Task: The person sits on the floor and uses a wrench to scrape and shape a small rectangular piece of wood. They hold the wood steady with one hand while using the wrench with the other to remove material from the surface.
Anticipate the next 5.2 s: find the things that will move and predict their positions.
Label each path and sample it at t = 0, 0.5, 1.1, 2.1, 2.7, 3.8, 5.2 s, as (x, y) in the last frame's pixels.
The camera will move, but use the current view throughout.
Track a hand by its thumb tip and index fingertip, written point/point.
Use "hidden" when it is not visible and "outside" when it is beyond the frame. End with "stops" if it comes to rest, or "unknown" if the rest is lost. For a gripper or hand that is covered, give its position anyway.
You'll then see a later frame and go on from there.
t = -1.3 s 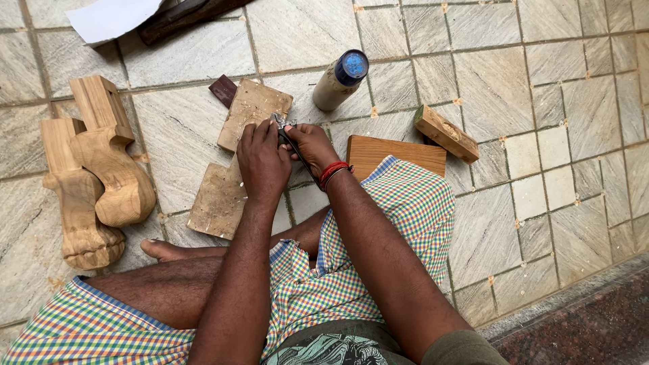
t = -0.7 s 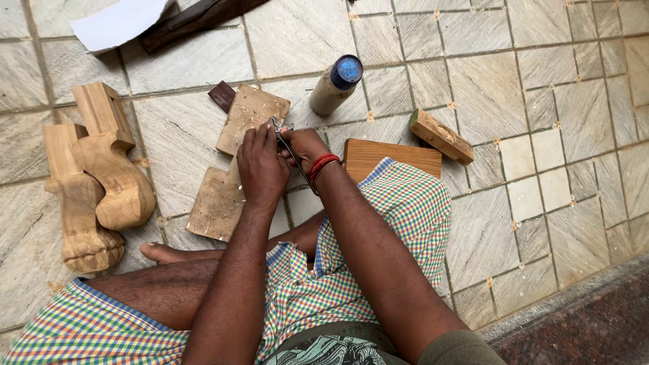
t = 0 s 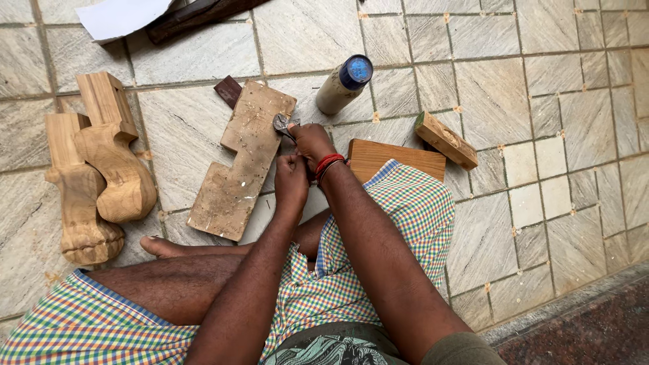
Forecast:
metal adjustable wrench: (292, 138) (299, 146) (289, 139) (283, 128) (282, 130) (307, 130) (282, 114)
notched pale wooden board: (246, 160) (246, 160) (246, 155) (243, 148) (238, 154) (230, 135) (226, 141)
left hand: (300, 151)/(299, 160) (307, 156)/(308, 164) (278, 166)/(229, 134) (280, 163)/(220, 127) (277, 164)/(219, 125) (259, 159)/(211, 100) (244, 171)/(197, 120)
right hand: (288, 123)/(291, 139) (298, 126)/(294, 136) (287, 154)/(305, 116) (284, 138)/(287, 108) (287, 142)/(291, 115) (304, 141)/(307, 120) (299, 146)/(295, 124)

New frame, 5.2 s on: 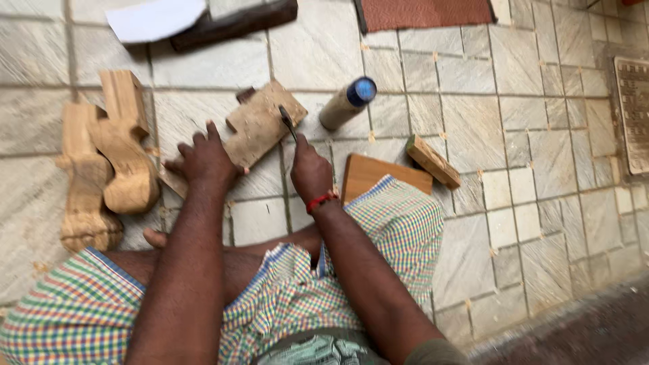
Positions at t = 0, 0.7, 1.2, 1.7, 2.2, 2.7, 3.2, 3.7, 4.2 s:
metal adjustable wrench: (290, 125) (300, 121) (307, 120) (281, 114) (297, 105) (289, 107) (280, 109) (251, 129) (263, 127)
left hand: (249, 175)/(208, 124) (249, 174)/(211, 123) (247, 171)/(209, 120) (250, 172)/(209, 119) (250, 174)/(210, 122) (249, 175)/(209, 123) (249, 175)/(211, 123) (238, 164)/(208, 114) (246, 168)/(207, 117)
right hand: (303, 155)/(301, 135) (304, 150)/(307, 140) (308, 143)/(313, 143) (291, 141)/(295, 132) (305, 127)/(299, 139) (294, 133)/(298, 135) (287, 134)/(292, 133) (265, 151)/(270, 148) (271, 148)/(278, 149)

